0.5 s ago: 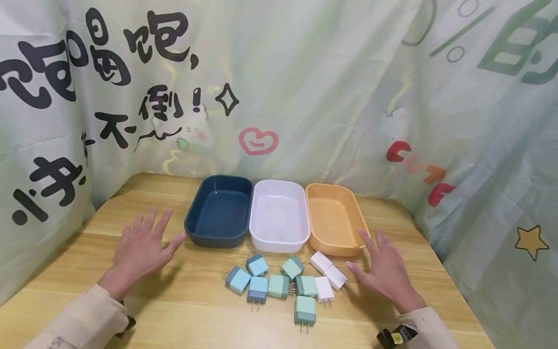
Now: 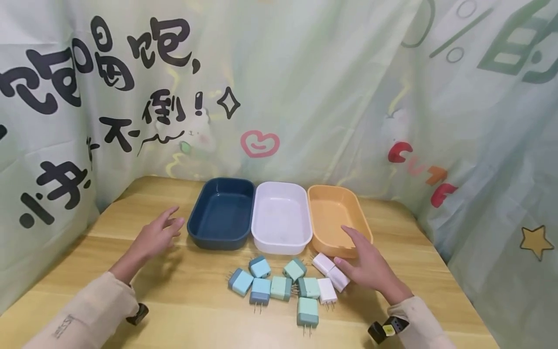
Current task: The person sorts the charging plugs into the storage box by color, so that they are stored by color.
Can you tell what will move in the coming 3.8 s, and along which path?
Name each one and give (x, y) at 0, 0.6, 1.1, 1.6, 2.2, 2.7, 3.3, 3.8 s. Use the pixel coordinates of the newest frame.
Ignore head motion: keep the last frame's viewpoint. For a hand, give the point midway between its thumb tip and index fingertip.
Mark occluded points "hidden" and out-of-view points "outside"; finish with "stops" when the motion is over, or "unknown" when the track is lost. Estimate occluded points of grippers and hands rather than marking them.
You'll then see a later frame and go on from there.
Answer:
left hand: (184, 213) (185, 210) (192, 216) (191, 214) (193, 220) stops
right hand: (344, 245) (326, 239) (311, 234) (297, 235) (274, 242) (261, 248) (246, 266) (244, 279)

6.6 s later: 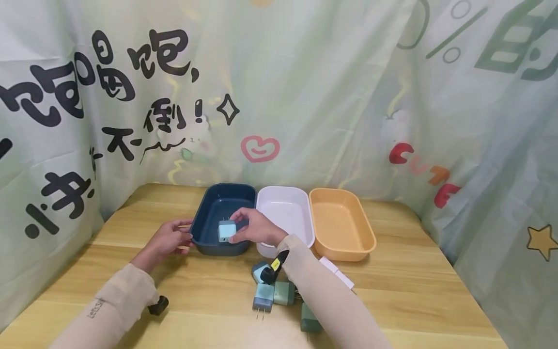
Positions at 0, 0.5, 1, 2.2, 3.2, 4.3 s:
light blue charging plug: (227, 231) (225, 224) (224, 218) (208, 230) stops
right hand: (233, 232) (231, 224) (229, 219) (233, 219) (247, 223) (264, 250)

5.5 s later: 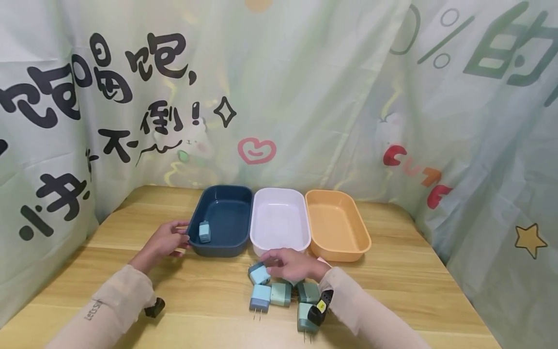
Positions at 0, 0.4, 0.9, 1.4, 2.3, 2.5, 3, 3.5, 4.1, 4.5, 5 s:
light blue charging plug: (259, 273) (259, 274) (257, 274) (256, 275) (255, 273) (254, 270) (251, 262) (245, 252) (238, 239) (233, 231) (230, 227)
right hand: (267, 268) (264, 272) (264, 275) (264, 276) (261, 275) (261, 272) (257, 262) (250, 252) (242, 238) (239, 231) (235, 226)

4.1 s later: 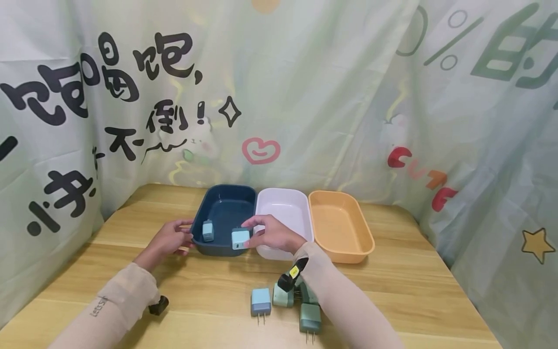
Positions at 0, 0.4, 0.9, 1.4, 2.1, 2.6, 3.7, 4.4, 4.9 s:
light blue charging plug: (241, 238) (236, 231) (233, 226) (230, 221) (229, 217) (228, 218) (218, 237) stops
right hand: (246, 237) (242, 230) (238, 225) (236, 220) (234, 217) (234, 218) (248, 215) (257, 230) (258, 249)

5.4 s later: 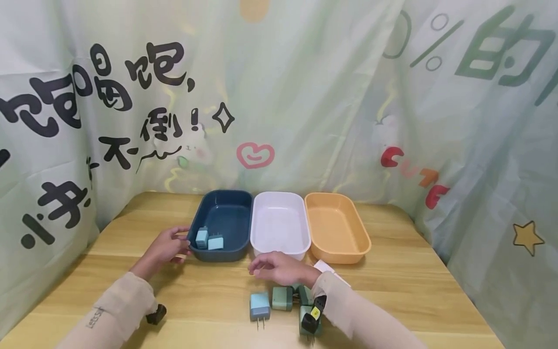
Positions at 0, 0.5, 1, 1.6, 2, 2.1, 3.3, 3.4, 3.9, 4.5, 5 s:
light blue charging plug: (260, 306) (260, 306) (259, 305) (256, 303) (253, 291) (253, 289) (244, 270) (244, 267) (242, 255) (239, 244) (236, 237)
right hand: (255, 274) (259, 294) (263, 307) (261, 307) (258, 297) (258, 295) (250, 275) (249, 272) (246, 259) (243, 248) (240, 241)

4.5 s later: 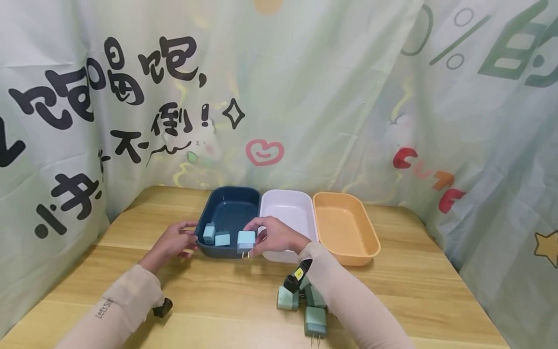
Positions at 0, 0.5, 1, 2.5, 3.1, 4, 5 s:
light blue charging plug: (246, 241) (243, 235) (241, 227) (236, 215) (235, 220) stops
right hand: (250, 246) (247, 239) (245, 230) (240, 217) (241, 217) (258, 221) (284, 267)

